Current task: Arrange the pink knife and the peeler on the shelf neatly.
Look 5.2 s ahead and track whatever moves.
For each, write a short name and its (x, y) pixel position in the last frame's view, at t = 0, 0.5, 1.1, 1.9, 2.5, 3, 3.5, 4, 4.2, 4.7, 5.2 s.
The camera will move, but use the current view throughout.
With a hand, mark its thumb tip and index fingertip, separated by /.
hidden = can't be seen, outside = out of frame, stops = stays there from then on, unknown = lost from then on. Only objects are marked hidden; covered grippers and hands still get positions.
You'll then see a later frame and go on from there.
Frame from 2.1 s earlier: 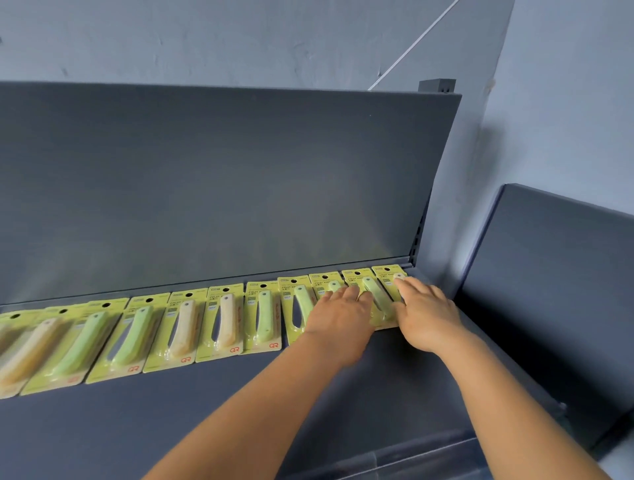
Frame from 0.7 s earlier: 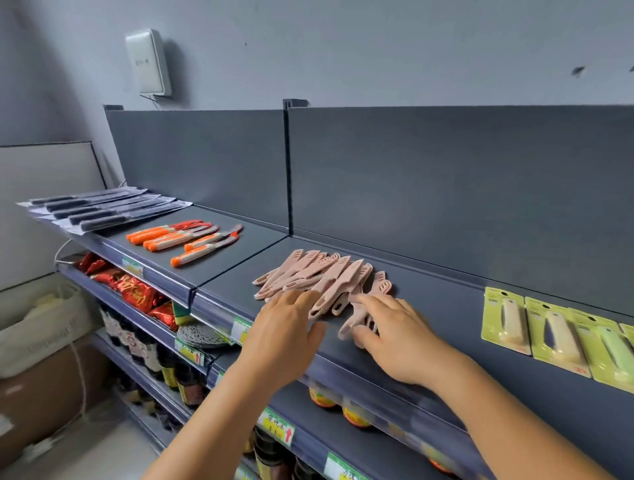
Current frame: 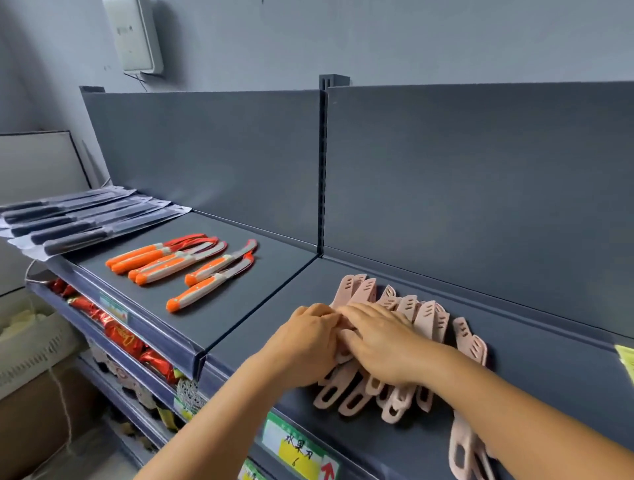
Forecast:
pink sheathed knife: hidden (325, 286) (323, 282) (305, 262) (306, 267) (301, 263) (303, 265) (297, 268) stops
pink sheathed knife: hidden (350, 313) (328, 283) (323, 280) (312, 272) (314, 270) (313, 275) stops
pink sheathed knife: hidden hidden hidden hidden hidden hidden hidden (352, 283) (352, 283) (349, 279) (326, 279)
left hand: (342, 328)/(349, 317) (331, 314)/(333, 314) (321, 305)/(340, 298) (305, 285)/(312, 284) (316, 299)/(329, 294) (322, 301)/(339, 276) (319, 303)/(339, 287) (320, 297)/(342, 280) (324, 317)/(345, 296) stops
right hand: (337, 323)/(330, 303) (377, 315)/(359, 307) (316, 311)/(328, 305) (340, 305)/(344, 295) (333, 287)/(326, 290) (333, 289)/(331, 288) (333, 296)/(331, 287) (340, 293)/(347, 287) (346, 315)/(358, 315) (359, 308)/(362, 296) (339, 300)/(335, 288)

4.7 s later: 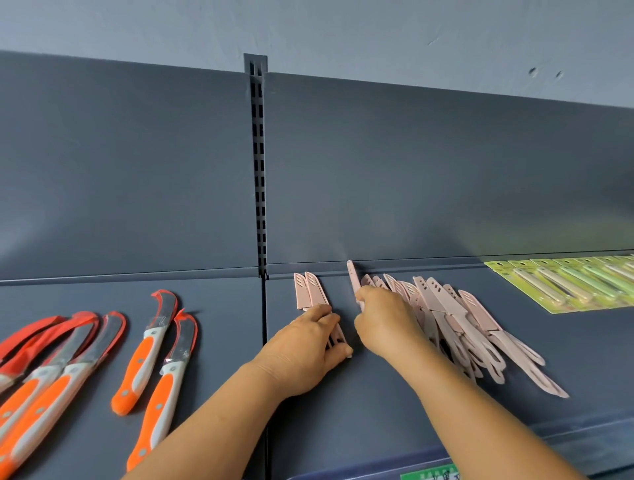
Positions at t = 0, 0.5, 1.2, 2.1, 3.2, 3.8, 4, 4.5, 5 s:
pink sheathed knife: (357, 290) (330, 300) (336, 302) (331, 302) stops
pink sheathed knife: hidden (365, 289) (363, 304) (344, 300) stops
pink sheathed knife: hidden hidden hidden hidden (392, 302) (380, 303) (355, 301) stops
left hand: (351, 344)/(340, 313) (350, 342)/(342, 312) (362, 344)/(357, 310) (352, 341)/(336, 321) (368, 350)/(368, 309) (368, 351)/(365, 308) (369, 353)/(365, 309) (373, 352)/(374, 305) (387, 342)/(380, 319)
right hand: (368, 313)/(357, 301) (347, 315)/(329, 305) (373, 326)/(367, 319) (345, 321)/(342, 311) (396, 326)/(386, 307) (394, 310)/(382, 301) (369, 305)/(354, 292) (396, 308)/(391, 307) (406, 319)/(401, 306)

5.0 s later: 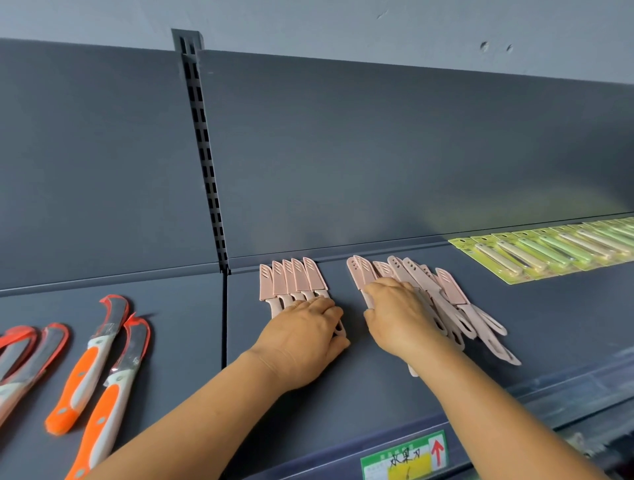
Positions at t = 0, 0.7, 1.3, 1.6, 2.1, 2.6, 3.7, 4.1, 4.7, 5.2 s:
pink sheathed knife: (365, 283) (359, 285) (324, 283) stops
pink sheathed knife: hidden hidden hidden (350, 270) (356, 286) (338, 283) stops
pink sheathed knife: hidden hidden hidden hidden hidden hidden (392, 296) (390, 305) (375, 291) (349, 283)
left hand: (350, 328)/(343, 305) (346, 322)/(339, 308) (347, 323)/(342, 301) (338, 320)/(342, 290) (353, 327)/(349, 300) (352, 327)/(348, 300) (363, 329)/(363, 299) stops
right hand: (370, 303)/(366, 290) (371, 295)/(366, 282) (336, 282)/(343, 303) (344, 282)/(345, 301) (350, 298)/(357, 304) (354, 295)/(346, 294) (381, 300)/(375, 277) (382, 305)/(392, 292) (399, 305)/(386, 288) (363, 282)/(357, 281)

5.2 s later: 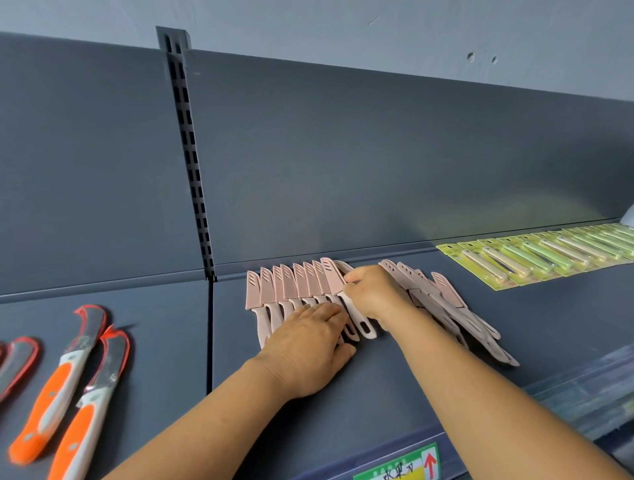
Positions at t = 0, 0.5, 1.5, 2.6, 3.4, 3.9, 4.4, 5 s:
pink sheathed knife: (350, 272) (368, 285) (353, 289) stops
pink sheathed knife: hidden hidden hidden (430, 292) (407, 293) (391, 290) (376, 283) (374, 283)
left hand: (354, 339)/(350, 309) (363, 337)/(366, 302) (365, 343)/(368, 301) (441, 328)/(434, 295) (432, 325)/(417, 299) (393, 328)/(381, 295) (390, 324)/(378, 302) (404, 321)/(398, 299)
right hand: (353, 289)/(347, 288) (376, 297)/(369, 289) (370, 301)/(365, 307) (433, 290)/(417, 281) (430, 307)/(414, 291) (396, 307)/(385, 293) (379, 297)/(386, 306) (410, 304)/(396, 297)

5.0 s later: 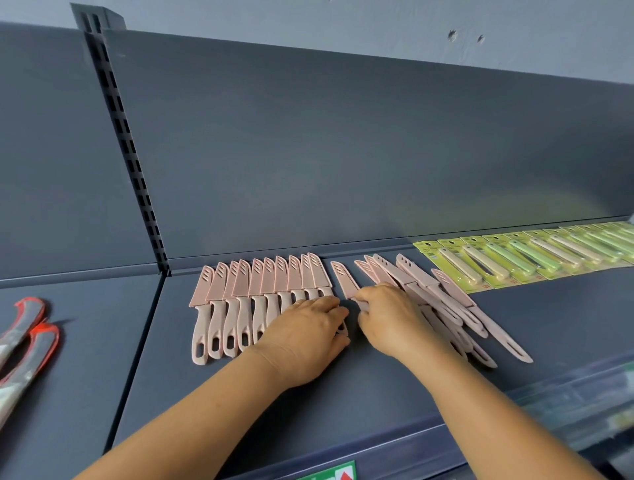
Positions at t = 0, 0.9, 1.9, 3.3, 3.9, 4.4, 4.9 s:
pink sheathed knife: (354, 294) (330, 283) stops
pink sheathed knife: hidden (374, 274) (347, 279) (339, 282) stops
pink sheathed knife: hidden hidden (374, 273) (380, 290) (351, 281) stops
pink sheathed knife: hidden hidden (401, 263) (401, 263) (401, 263) (411, 272) (417, 277)
left hand: (352, 326)/(352, 301) (357, 322)/(353, 290) (367, 325)/(355, 300) (372, 321)/(369, 297) (371, 322)/(370, 294) (379, 318)/(378, 287) (382, 327)/(383, 300)
right hand: (366, 307)/(354, 298) (370, 287)/(365, 284) (360, 292)/(356, 296) (395, 296)/(392, 287) (366, 287)/(361, 293) (405, 295)/(408, 310) (418, 295)/(411, 284)

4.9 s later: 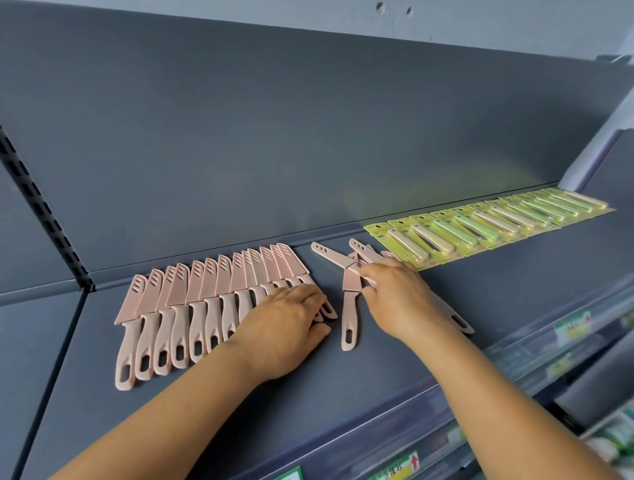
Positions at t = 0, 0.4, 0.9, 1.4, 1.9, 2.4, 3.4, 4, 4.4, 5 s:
pink sheathed knife: (354, 265) (350, 259) (307, 265) (308, 271) stops
pink sheathed knife: (352, 291) (352, 291) (352, 291) (352, 291) (348, 276) (313, 264) (320, 268) stops
pink sheathed knife: hidden hidden hidden (375, 260) (375, 260) (375, 260) (392, 265) (334, 262) stops
left hand: (330, 319)/(330, 290) (331, 317)/(331, 288) (331, 318)/(329, 288) (341, 309)/(339, 276) (340, 316)/(336, 278) (341, 316)/(334, 282) (347, 316)/(350, 281) (347, 317)/(349, 280) (349, 315)/(350, 274) (366, 318)/(369, 288)
right hand: (366, 280)/(359, 269) (375, 274)/(370, 260) (327, 276)/(316, 266) (342, 299)/(344, 299) (370, 294)/(364, 284) (336, 271)/(322, 264) (399, 275)/(395, 261) (353, 278)/(341, 270) (371, 278)/(365, 267) (389, 280)/(383, 254)

